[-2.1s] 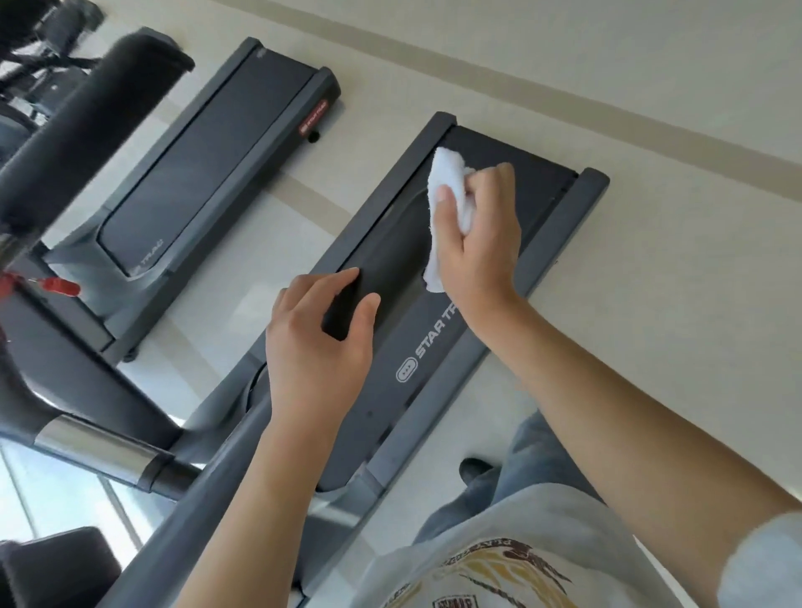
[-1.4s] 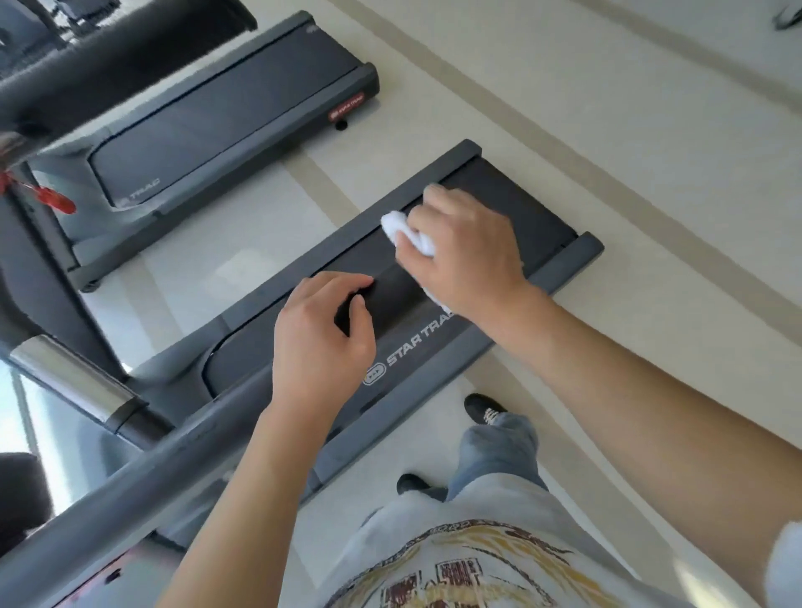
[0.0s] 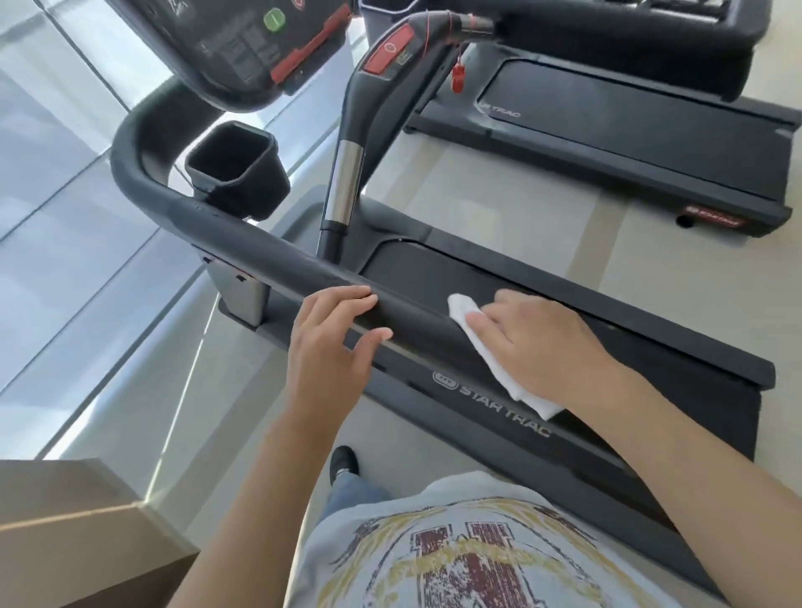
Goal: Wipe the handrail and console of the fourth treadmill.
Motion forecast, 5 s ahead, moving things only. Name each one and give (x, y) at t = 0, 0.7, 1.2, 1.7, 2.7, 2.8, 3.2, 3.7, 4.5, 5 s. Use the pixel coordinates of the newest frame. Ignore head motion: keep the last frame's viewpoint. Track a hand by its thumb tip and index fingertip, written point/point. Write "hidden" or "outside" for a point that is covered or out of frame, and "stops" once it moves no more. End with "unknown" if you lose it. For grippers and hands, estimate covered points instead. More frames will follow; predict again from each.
white cleaning cloth: (489, 351) (309, 259) (368, 287) (287, 251) (451, 329) (436, 303) (353, 308) (346, 312) (167, 212) (249, 240)
left hand: (380, 326)/(366, 302) (275, 268)/(267, 242) (257, 264)/(262, 242) (258, 268)/(252, 241) (345, 303)/(340, 278) (344, 302)/(338, 276) (346, 308)/(337, 271) (311, 298)/(308, 261) (155, 227)/(145, 185) (170, 221)/(160, 190)
right hand: (475, 310)/(497, 348) (328, 260)/(313, 242) (378, 262)/(377, 289) (287, 233)/(300, 251) (457, 292)/(471, 323) (449, 288)/(462, 313) (368, 316)/(370, 308) (364, 311)/(366, 314) (152, 195)/(170, 194) (243, 206)/(259, 226)

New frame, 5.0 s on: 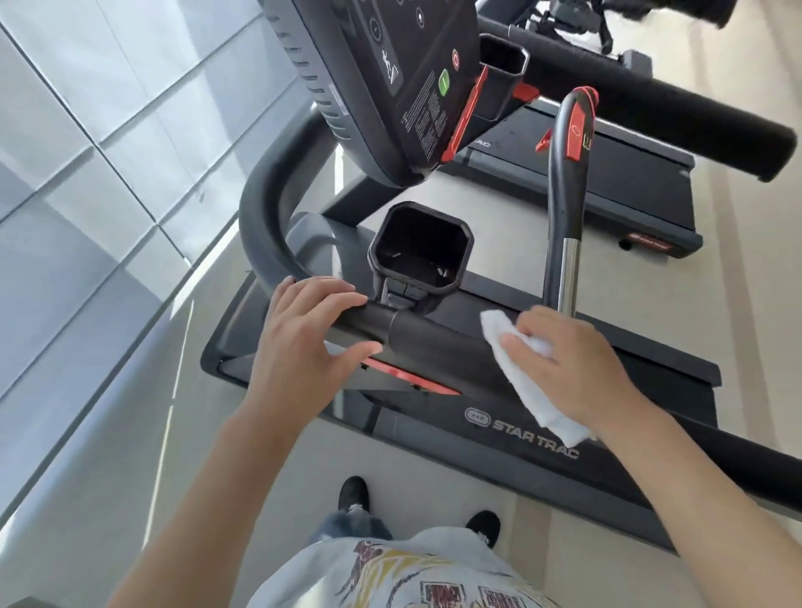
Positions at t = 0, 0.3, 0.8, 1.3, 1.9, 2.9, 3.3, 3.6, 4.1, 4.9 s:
white cleaning cloth: (524, 374) (399, 325) (383, 326) (550, 378) (759, 449) outside outside outside outside outside
left hand: (375, 343)/(358, 303) (372, 336)/(354, 306) (358, 333)/(361, 301) (518, 382)/(522, 359) (693, 447)/(700, 423) outside outside outside outside outside
right hand: (505, 330)/(528, 354) (405, 314)/(419, 324) (375, 303)/(392, 312) (558, 345)/(564, 369) (785, 426)/(792, 465) outside outside outside outside outside

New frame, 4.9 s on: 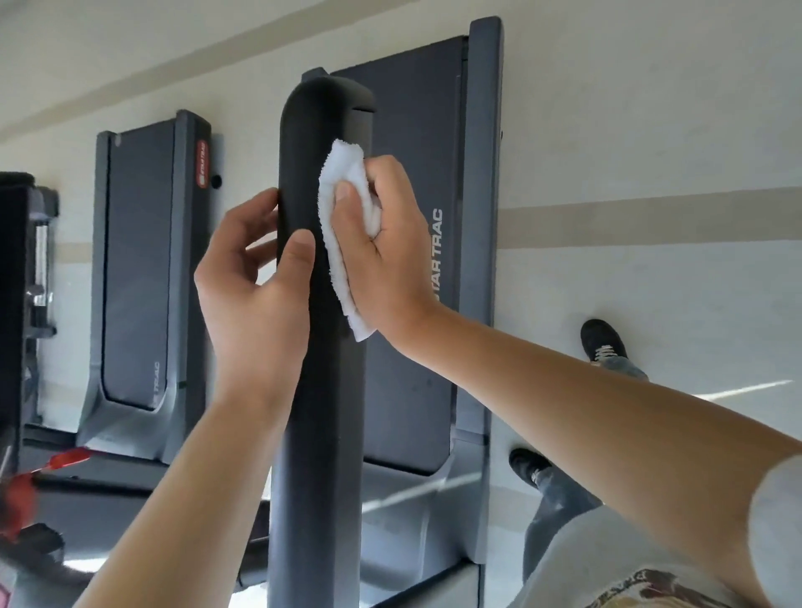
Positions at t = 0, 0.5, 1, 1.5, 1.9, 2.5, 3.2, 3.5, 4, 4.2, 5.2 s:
white cleaning cloth: (346, 226) (339, 418) outside outside outside outside outside outside outside outside outside
left hand: (299, 236)/(281, 194) (290, 446)/(263, 390) outside outside outside outside outside outside outside outside outside
right hand: (349, 190)/(355, 206) (343, 388)/(349, 407) outside outside outside outside outside outside outside outside outside

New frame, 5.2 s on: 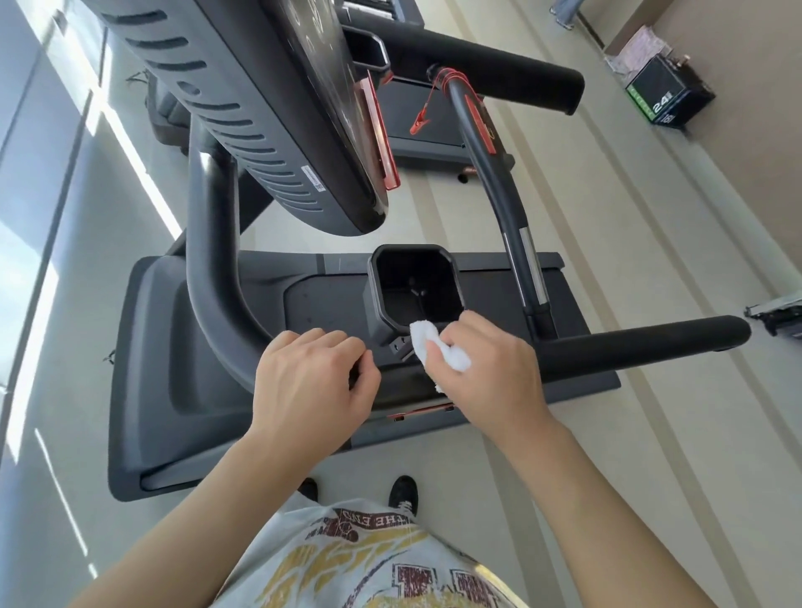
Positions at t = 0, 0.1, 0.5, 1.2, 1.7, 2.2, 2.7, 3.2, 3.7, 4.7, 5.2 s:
white cleaning cloth: (437, 350) (446, 356) (556, 342) (585, 338) (585, 304) (518, 265) (472, 146) (535, 290) (516, 229) (550, 292) (509, 216)
left hand: (358, 345)/(344, 379) (371, 351)/(368, 370) (449, 371)/(458, 365) (545, 349)/(542, 345) (539, 326)/(543, 320) (495, 276)/(501, 270) (475, 273)/(480, 269) (515, 288)/(511, 290) (513, 315)/(510, 307) (527, 322)/(531, 325) (531, 322)/(531, 327)
right hand: (434, 337)/(459, 364) (449, 342)/(463, 363) (563, 328)/(570, 354) (590, 325)/(598, 339) (582, 289)/(586, 301) (508, 252)/(516, 248) (464, 117)/(468, 131) (526, 287)/(537, 286) (502, 211)/(511, 210) (542, 283)/(544, 274) (495, 192)/(505, 191)

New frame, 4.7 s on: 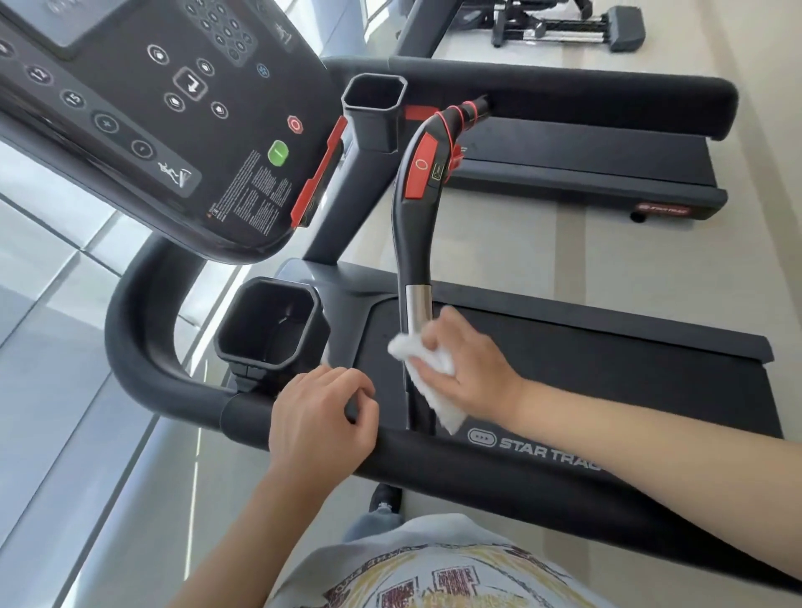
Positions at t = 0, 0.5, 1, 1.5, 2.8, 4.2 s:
white cleaning cloth: (427, 371) (403, 269) (406, 365) (392, 264) (232, 410) (447, 456)
left hand: (355, 394)/(365, 400) (352, 395)/(362, 402) (352, 395)/(360, 403) (344, 395)/(357, 403) (183, 390)/(205, 390) (394, 469)/(413, 444)
right hand: (414, 357)/(432, 347) (380, 241)/(400, 241) (404, 369)/(405, 349) (376, 274)/(395, 242) (222, 411)/(250, 419) (453, 449)/(471, 484)

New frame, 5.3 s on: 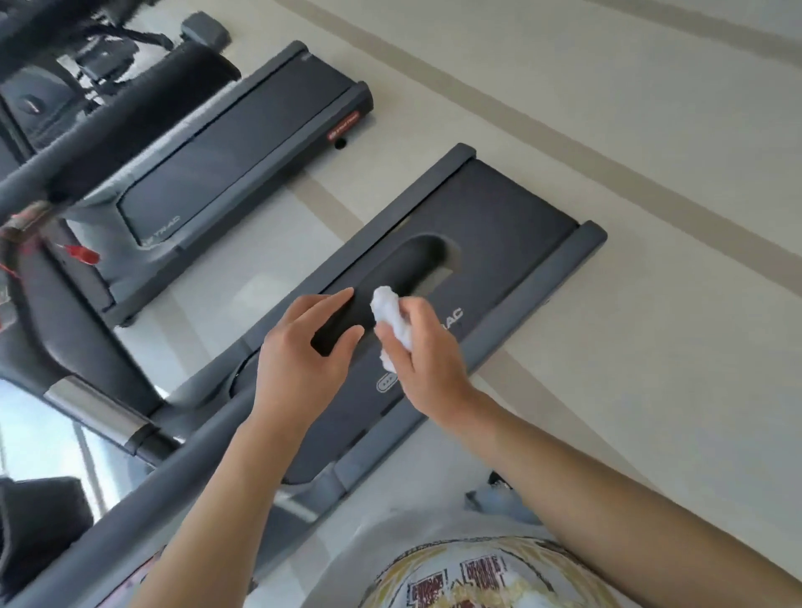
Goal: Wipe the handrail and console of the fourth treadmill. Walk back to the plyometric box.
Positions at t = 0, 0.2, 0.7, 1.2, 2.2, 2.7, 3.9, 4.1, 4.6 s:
white cleaning cloth: (391, 322) (433, 272) (423, 255) (609, 243) outside outside outside outside outside
left hand: (354, 329)/(348, 293) (357, 324)/(349, 291) (374, 302)/(359, 271) (528, 214)/(524, 191) outside outside outside outside outside
right hand: (386, 320)/(397, 314) (429, 270)/(435, 279) (422, 241)/(436, 257) (608, 222)/(612, 228) outside outside outside outside outside

